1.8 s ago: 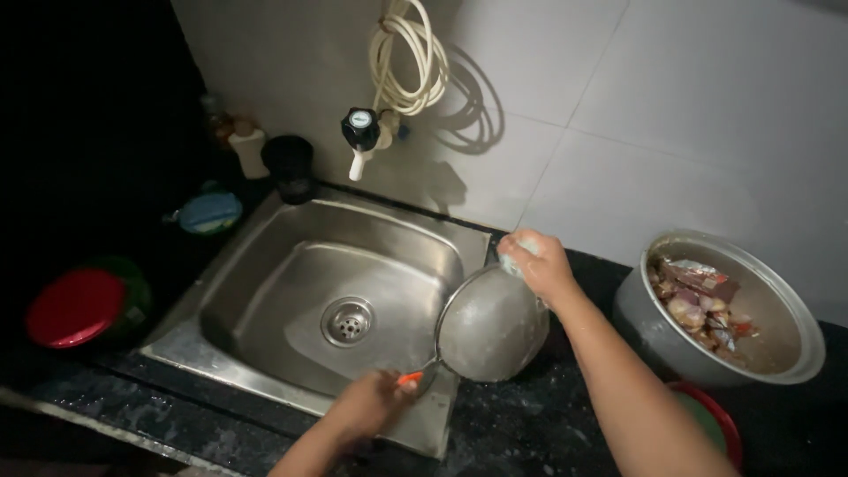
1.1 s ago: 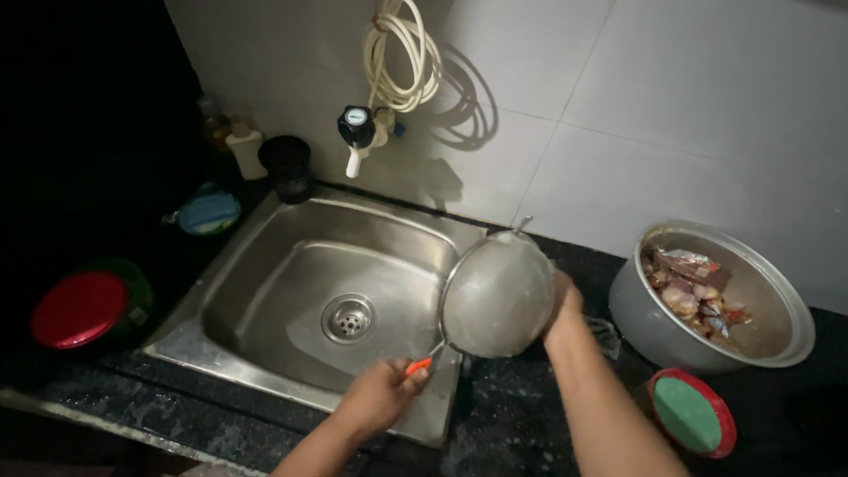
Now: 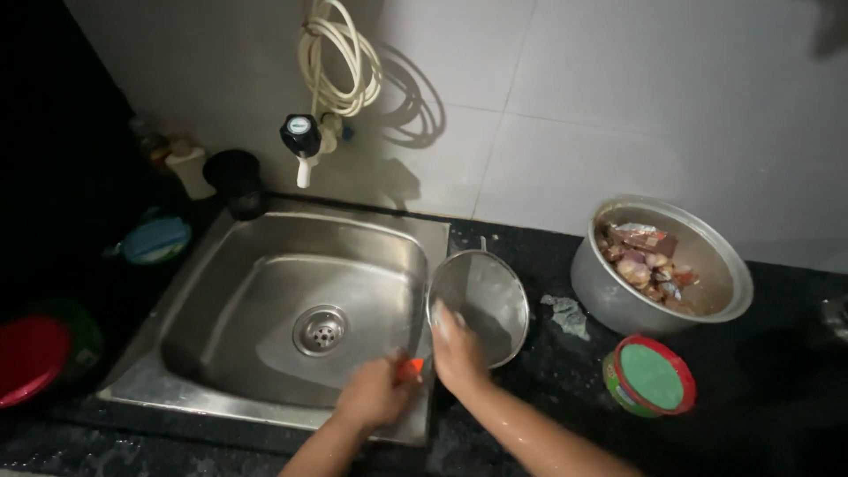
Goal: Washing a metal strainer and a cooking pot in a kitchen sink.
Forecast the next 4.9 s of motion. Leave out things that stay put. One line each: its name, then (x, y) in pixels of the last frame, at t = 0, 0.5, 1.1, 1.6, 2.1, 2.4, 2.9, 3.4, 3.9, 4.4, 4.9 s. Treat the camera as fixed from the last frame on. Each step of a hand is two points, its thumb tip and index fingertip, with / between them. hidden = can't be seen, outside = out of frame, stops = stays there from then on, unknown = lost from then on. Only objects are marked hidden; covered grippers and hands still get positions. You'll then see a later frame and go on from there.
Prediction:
pale green soapy scrubbing cloth: (439, 315) (504, 335) (458, 277) (438, 267) (507, 269) (455, 325) (459, 338) (474, 276) (458, 285) (462, 328) (477, 288)
left hand: (418, 379)/(406, 361) (415, 377)/(406, 365) (418, 378)/(408, 364) (410, 378)/(398, 369) (407, 372)/(394, 367) (405, 374)/(391, 367) (406, 380)/(394, 374) (406, 380)/(395, 370) (407, 381)/(395, 369) (408, 381)/(397, 373) (410, 387)/(399, 380)
right hand: (436, 328)/(437, 304) (507, 338)/(503, 333) (460, 286)/(462, 269) (441, 267)/(438, 254) (499, 271)/(517, 265) (445, 334)/(442, 309) (453, 346)/(441, 327) (483, 299)/(477, 291) (451, 298)/(451, 278) (466, 334)/(458, 313) (461, 303)/(468, 286)

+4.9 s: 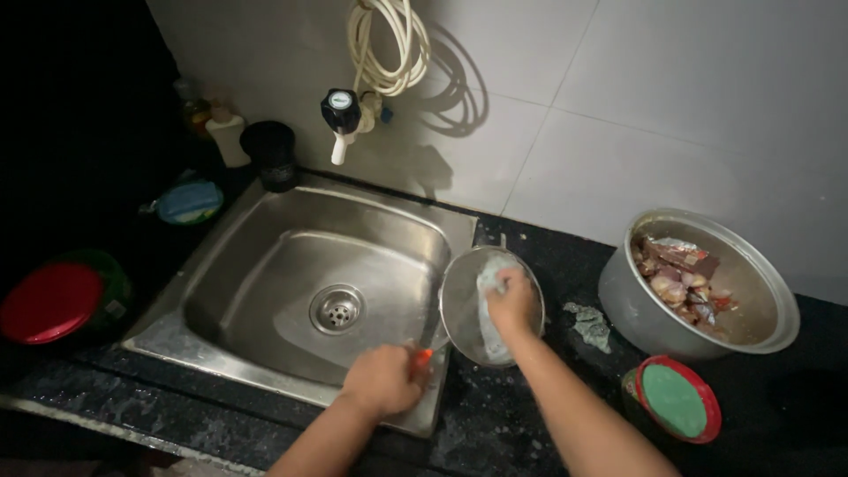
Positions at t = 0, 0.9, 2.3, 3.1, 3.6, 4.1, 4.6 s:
metal mesh strainer with orange handle: (489, 306) (480, 284) (457, 298) (430, 298) (300, 308) (353, 330) (348, 330)
pale green soapy scrubbing cloth: (496, 280) (460, 329) (514, 335) (505, 326) (553, 318) (369, 237) (407, 182)
left hand: (422, 370)/(411, 362) (438, 359)/(421, 353) (489, 356)/(469, 349) (472, 332)/(459, 333) (311, 284)/(298, 299) (337, 282)/(335, 308) (340, 287)/(330, 307)
right hand: (478, 293)/(487, 277) (462, 344)/(449, 313) (521, 353)/(514, 307) (514, 325)/(511, 314) (548, 333)/(563, 301) (369, 244)/(377, 221) (415, 196)/(425, 181)

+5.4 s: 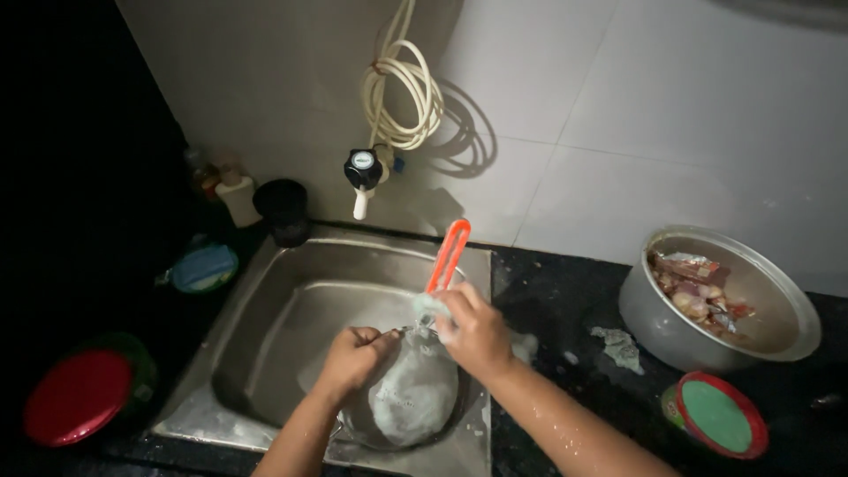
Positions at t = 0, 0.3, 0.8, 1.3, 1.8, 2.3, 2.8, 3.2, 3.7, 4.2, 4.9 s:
metal mesh strainer with orange handle: (405, 387) (408, 387) (374, 355) (342, 366) (331, 365) (328, 368) (357, 338) (353, 335) (351, 340) (339, 295) (366, 293)
pale green soapy scrubbing cloth: (432, 309) (431, 312) (544, 375) stops
left hand: (395, 335)/(389, 360) (394, 337)/(391, 359) (351, 318)/(348, 332) (327, 330)/(320, 347) (316, 327)/(314, 343) (315, 328)/(318, 336) (366, 250)/(383, 274) (371, 228)/(381, 250) (346, 212)/(361, 227) (349, 324)/(356, 319) (377, 243)/(380, 262)
right hand: (437, 315)/(436, 296) (442, 318)/(445, 306) (421, 231)/(440, 189) (357, 186)/(364, 157) (362, 189)/(378, 137) (362, 249)/(360, 239) (361, 231)/(367, 234) (394, 258)/(393, 269) (358, 293)/(352, 301) (357, 260)/(351, 267) (375, 265)/(367, 271)

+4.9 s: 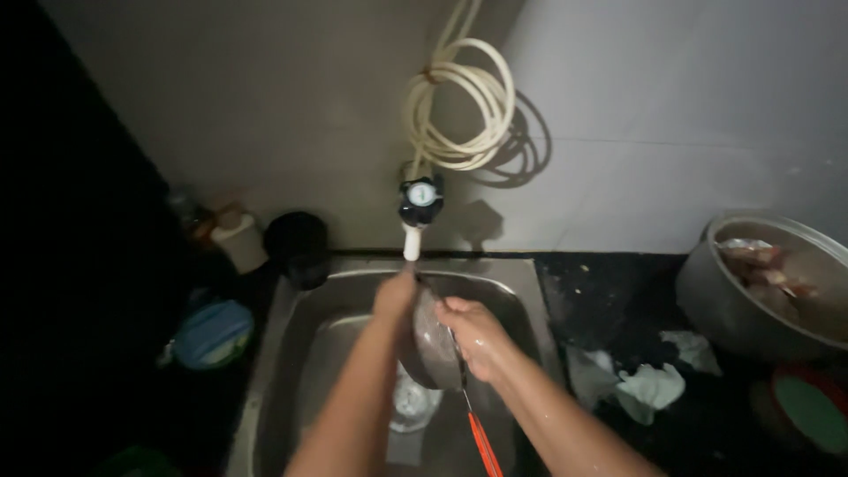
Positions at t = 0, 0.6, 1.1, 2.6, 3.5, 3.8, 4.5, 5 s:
metal mesh strainer with orange handle: (435, 338) (411, 339) (399, 311) (409, 328) (407, 338) (384, 346) (413, 331) (464, 300)
left hand: (408, 267)/(412, 285) (423, 298)/(399, 271) (421, 361)/(386, 367) (383, 394)/(380, 408) (359, 408)/(360, 442) (334, 412)/(325, 453) (345, 387)/(349, 414) (392, 290)/(381, 300)
right hand: (437, 304)/(428, 312) (432, 299)/(421, 299) (448, 283)/(437, 285) (411, 273)/(419, 273) (397, 259)/(404, 272) (387, 280)/(392, 267) (445, 260)/(430, 288) (505, 292)/(502, 275)

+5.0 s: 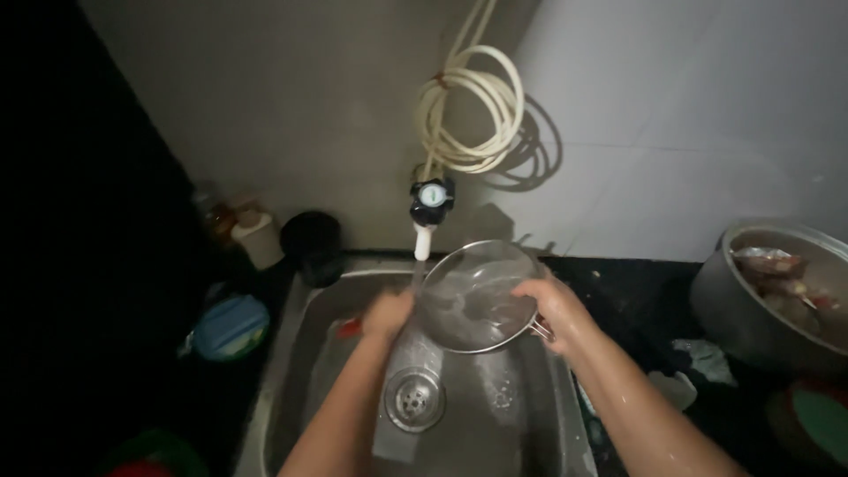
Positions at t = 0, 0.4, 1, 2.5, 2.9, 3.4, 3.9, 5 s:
metal mesh strainer with orange handle: (480, 297) (523, 303) (430, 320) (400, 295) (379, 309) (367, 315) (382, 295) (412, 330)
left hand: (411, 286)/(400, 297) (419, 281)/(405, 298) (359, 295)/(384, 294) (346, 283)/(364, 268) (362, 311)/(372, 295) (344, 317)/(351, 300) (372, 314)/(375, 292) (407, 420)/(406, 413)
right hand: (519, 287)/(516, 272) (582, 287)/(570, 275) (482, 316)/(508, 298) (393, 360)/(393, 343) (417, 266)/(417, 266) (399, 265)/(388, 269) (409, 250)/(405, 251) (437, 285)/(452, 289)

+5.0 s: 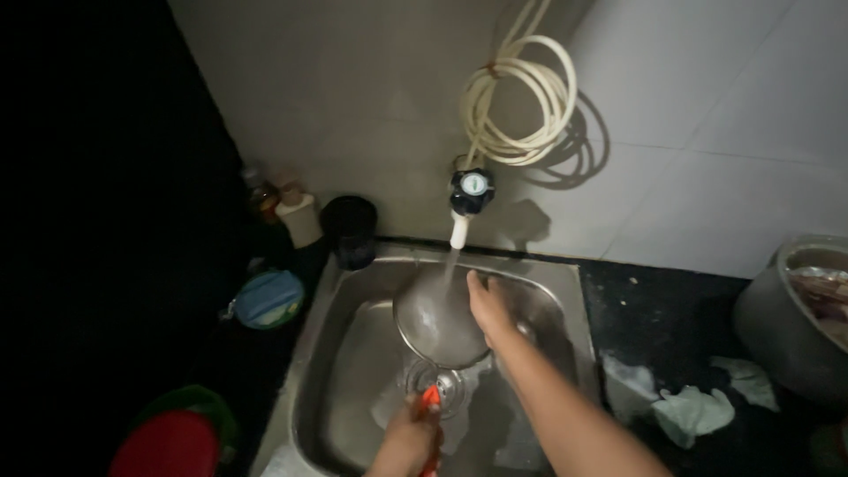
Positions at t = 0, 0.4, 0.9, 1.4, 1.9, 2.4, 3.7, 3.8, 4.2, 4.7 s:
metal mesh strainer with orange handle: (444, 315) (446, 305) (449, 304) (450, 298) (425, 294) (421, 325) (629, 379) (655, 372) outside outside
large aluminium pot with food scraps: (799, 317) (799, 317) (799, 317) (799, 317) (799, 317) (799, 317) outside outside outside outside
left hand: (433, 404)/(432, 397) (410, 386)/(396, 375) (406, 392)/(394, 383) (422, 383)/(421, 389) (428, 395)/(427, 404) (401, 435)/(396, 431) outside outside outside outside/(834, 421)
right hand: (473, 273)/(486, 278) (427, 276)/(446, 253) (445, 262)/(458, 260) (417, 329)/(409, 301) (472, 260)/(458, 263) (467, 273)/(464, 271) outside outside outside outside

